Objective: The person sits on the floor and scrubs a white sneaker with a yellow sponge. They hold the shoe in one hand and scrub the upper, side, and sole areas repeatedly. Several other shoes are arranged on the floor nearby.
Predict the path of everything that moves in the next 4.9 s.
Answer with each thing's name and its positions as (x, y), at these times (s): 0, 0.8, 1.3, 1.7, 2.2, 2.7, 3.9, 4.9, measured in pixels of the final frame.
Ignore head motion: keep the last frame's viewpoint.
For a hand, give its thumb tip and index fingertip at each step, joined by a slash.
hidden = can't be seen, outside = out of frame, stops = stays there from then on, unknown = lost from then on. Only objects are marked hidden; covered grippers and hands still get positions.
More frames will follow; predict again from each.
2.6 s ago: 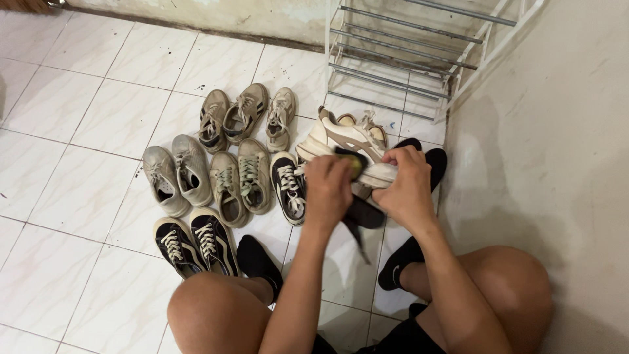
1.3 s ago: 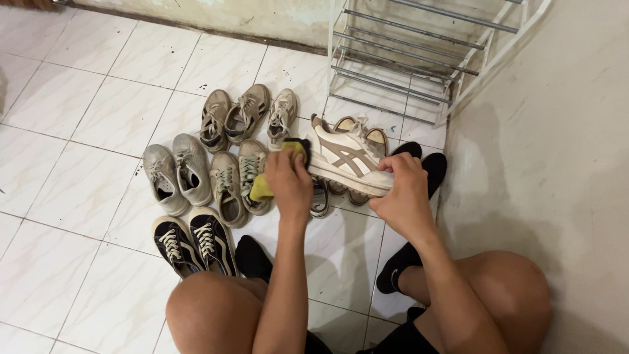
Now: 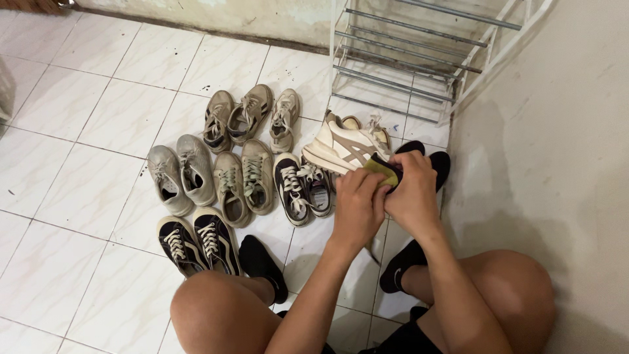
white sneaker with tan stripes: (352, 152) (350, 161) (348, 171) (357, 173) (343, 161) (346, 165) (352, 159) (350, 156)
yellow and black sponge cloth: (380, 173) (301, 183) (312, 171) (335, 173) (319, 191) (304, 173) (286, 164) (280, 171)
left hand: (385, 188)/(384, 180) (344, 163)/(343, 157) (316, 156)/(313, 149) (354, 167)/(356, 159) (363, 179)/(362, 170) (295, 158)/(291, 152) (310, 154)/(307, 148) (294, 157)/(291, 151)
right hand: (384, 184)/(391, 161) (374, 200)/(377, 175) (371, 207)/(367, 180) (373, 208)/(365, 181) (369, 190)/(371, 173) (372, 200)/(375, 173) (378, 194)/(383, 169) (380, 193)/(386, 168)

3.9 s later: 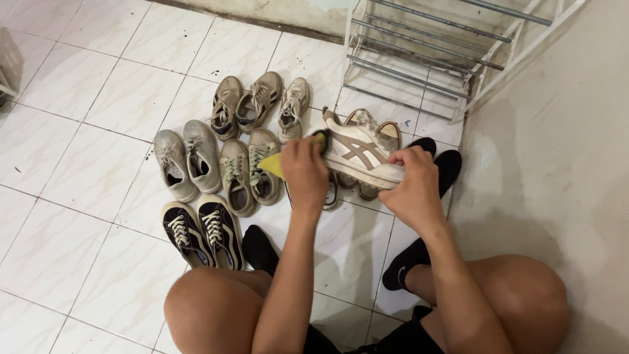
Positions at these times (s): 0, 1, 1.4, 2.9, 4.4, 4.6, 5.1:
white sneaker with tan stripes: (361, 152) (358, 149) (357, 139) (350, 135) (368, 158) (375, 155) (384, 149)
yellow and black sponge cloth: (293, 155) (286, 162) (384, 173) (321, 146) (310, 103) (296, 106) (346, 148)
left hand: (317, 146)/(315, 139) (300, 148)/(298, 142) (386, 185)/(385, 174) (357, 159)/(317, 143) (313, 104)/(317, 99) (300, 104)/(291, 98) (331, 136)/(335, 119)
right hand: (386, 189)/(392, 163) (387, 189)/(395, 163) (388, 180)/(400, 156) (369, 184)/(371, 164) (400, 185)/(404, 134) (404, 187)/(416, 137) (397, 183)/(422, 137)

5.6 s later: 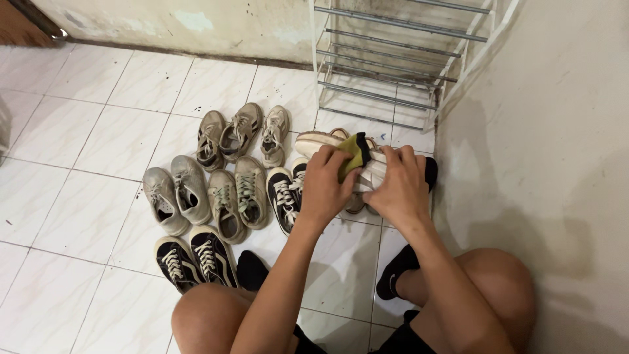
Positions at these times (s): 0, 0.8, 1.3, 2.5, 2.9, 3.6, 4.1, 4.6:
white sneaker with tan stripes: (356, 162) (350, 164) (339, 159) (342, 162) (342, 166) (344, 161) (348, 164) (350, 165)
yellow and black sponge cloth: (353, 154) (284, 146) (335, 170) (354, 162) (275, 157) (336, 163) (304, 161) (323, 149)
left hand: (359, 172)/(350, 155) (289, 142)/(283, 132) (356, 179)/(356, 168) (354, 174)/(355, 159) (273, 143)/(268, 136) (354, 171)/(356, 156) (297, 145)/(293, 140) (334, 153)/(320, 153)
right hand: (369, 195)/(384, 151) (364, 195)/(380, 148) (357, 181)/(371, 148) (364, 193)/(377, 148) (362, 192)/(376, 149) (365, 191)/(374, 147) (364, 193)/(379, 148) (364, 195)/(375, 152)

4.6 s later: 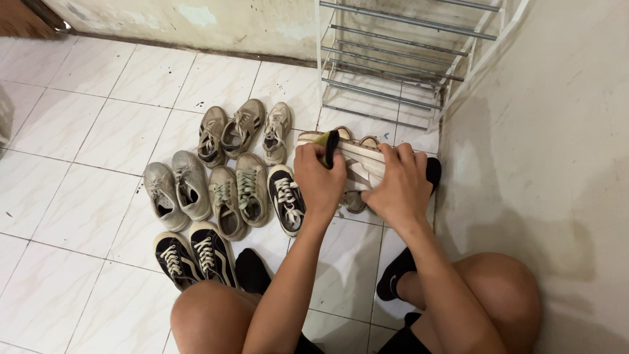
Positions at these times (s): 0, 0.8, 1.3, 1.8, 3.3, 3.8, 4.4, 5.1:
yellow and black sponge cloth: (327, 148) (286, 171) (339, 161) (338, 167) (307, 170) (284, 152) (346, 159) (317, 158)
left hand: (338, 151)/(324, 152) (266, 150)/(271, 144) (370, 182)/(376, 160) (355, 171)/(355, 163) (353, 173)/(359, 162) (286, 150)/(283, 146) (348, 168)/(346, 161) (333, 162)/(333, 156)
right hand: (368, 194)/(380, 150) (377, 188)/(390, 142) (371, 179)/(384, 142) (368, 195)/(382, 148) (365, 193)/(379, 148) (364, 196)/(378, 153) (369, 191)/(386, 150) (359, 201)/(373, 158)

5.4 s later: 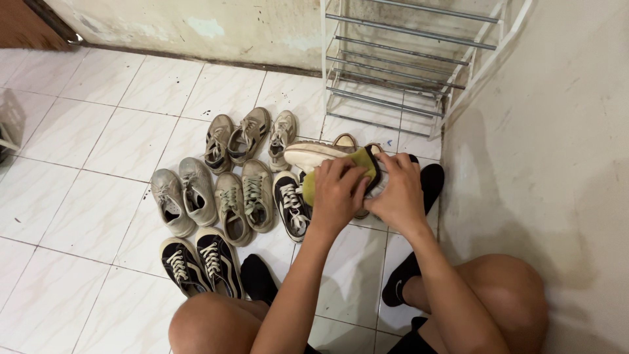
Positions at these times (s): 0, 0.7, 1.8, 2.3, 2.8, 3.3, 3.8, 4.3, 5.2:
yellow and black sponge cloth: (346, 171) (297, 158) (295, 150) (348, 160) (335, 158) (288, 172) (307, 157) (286, 168) (275, 173)
left hand: (364, 182)/(363, 171) (295, 153)/(290, 148) (292, 153)/(286, 147) (353, 172)/(351, 157) (335, 164)/(332, 158) (308, 158)/(307, 150) (302, 158)/(301, 151) (323, 166)/(325, 157) (286, 155)/(287, 151)

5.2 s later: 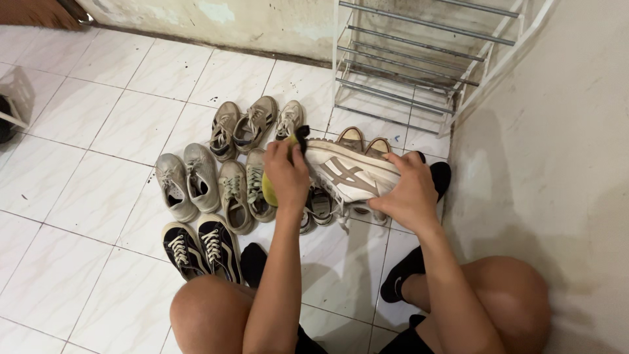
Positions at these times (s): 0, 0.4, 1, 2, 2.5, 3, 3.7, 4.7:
yellow and black sponge cloth: (284, 163) (345, 163) (302, 144) (311, 164) (324, 177) (293, 148) (338, 155) (333, 157)
left hand: (296, 146)/(297, 142) (368, 174)/(370, 163) (305, 146)/(301, 140) (305, 144)/(300, 140) (368, 167)/(367, 159) (282, 141)/(284, 143) (340, 157)/(335, 154) (340, 160)/(332, 148)

